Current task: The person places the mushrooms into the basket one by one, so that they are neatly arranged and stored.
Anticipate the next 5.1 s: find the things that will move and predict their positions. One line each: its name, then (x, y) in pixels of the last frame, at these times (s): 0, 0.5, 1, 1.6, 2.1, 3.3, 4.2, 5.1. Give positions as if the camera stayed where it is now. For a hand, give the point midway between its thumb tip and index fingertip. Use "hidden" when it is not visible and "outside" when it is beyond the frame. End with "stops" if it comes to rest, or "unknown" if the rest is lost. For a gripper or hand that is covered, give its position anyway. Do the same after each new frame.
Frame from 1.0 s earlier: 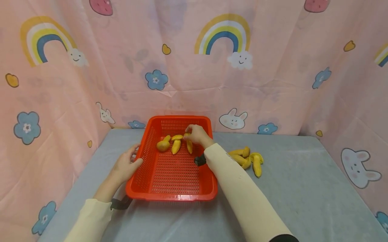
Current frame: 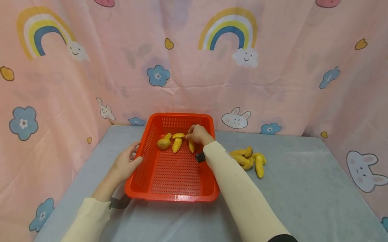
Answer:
right hand: (193, 136) (193, 134) (192, 129) (191, 128) (193, 127) (210, 128) (224, 130) (241, 134)

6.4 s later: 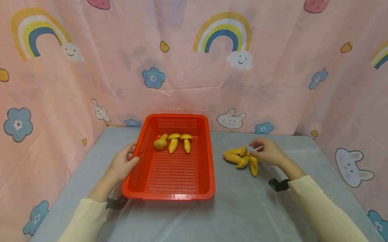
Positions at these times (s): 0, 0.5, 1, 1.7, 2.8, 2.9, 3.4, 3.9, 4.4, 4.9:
bright yellow mushroom: (253, 165) (253, 164) (253, 165) (253, 164) (242, 146) (239, 145) (224, 140) (214, 139) (204, 141) (191, 142)
right hand: (254, 150) (255, 153) (255, 154) (256, 152) (245, 134) (242, 133) (229, 129) (217, 128) (208, 129) (194, 128)

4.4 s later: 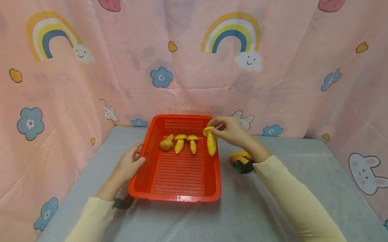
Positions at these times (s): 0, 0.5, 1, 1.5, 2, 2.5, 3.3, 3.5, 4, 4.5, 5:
bright yellow mushroom: (211, 141) (198, 141) (179, 144) (166, 153) (162, 160) (163, 163) (162, 170) stops
right hand: (215, 129) (200, 128) (182, 133) (170, 141) (165, 149) (167, 153) (168, 159) (168, 159) (167, 158) (165, 149) (169, 142)

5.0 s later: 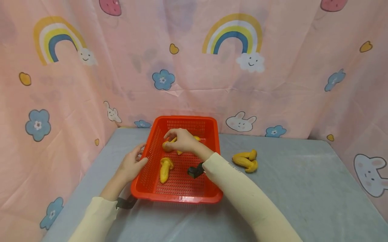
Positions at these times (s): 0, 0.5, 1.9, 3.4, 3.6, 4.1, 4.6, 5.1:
right hand: (171, 143) (179, 139) (213, 137) (253, 144) (256, 146) (256, 149) stops

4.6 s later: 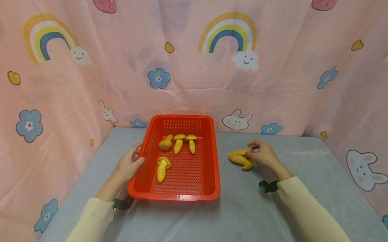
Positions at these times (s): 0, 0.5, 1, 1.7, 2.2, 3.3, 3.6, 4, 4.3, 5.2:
yellow mushroom with darker cap: (242, 153) (242, 152) (243, 144) (233, 136) (216, 135) (190, 145) (185, 148) (179, 152) (177, 154) (176, 163)
right hand: (251, 149) (251, 148) (253, 141) (242, 132) (226, 130) (197, 138) (193, 140) (186, 144) (183, 147) (182, 154)

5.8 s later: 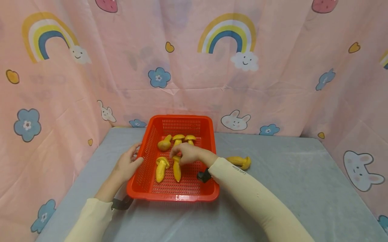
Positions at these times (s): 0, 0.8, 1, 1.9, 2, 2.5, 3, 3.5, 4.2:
right hand: (182, 161) (181, 161) (180, 160) (181, 156) (181, 155) (188, 149) (200, 146) (217, 143) (243, 150)

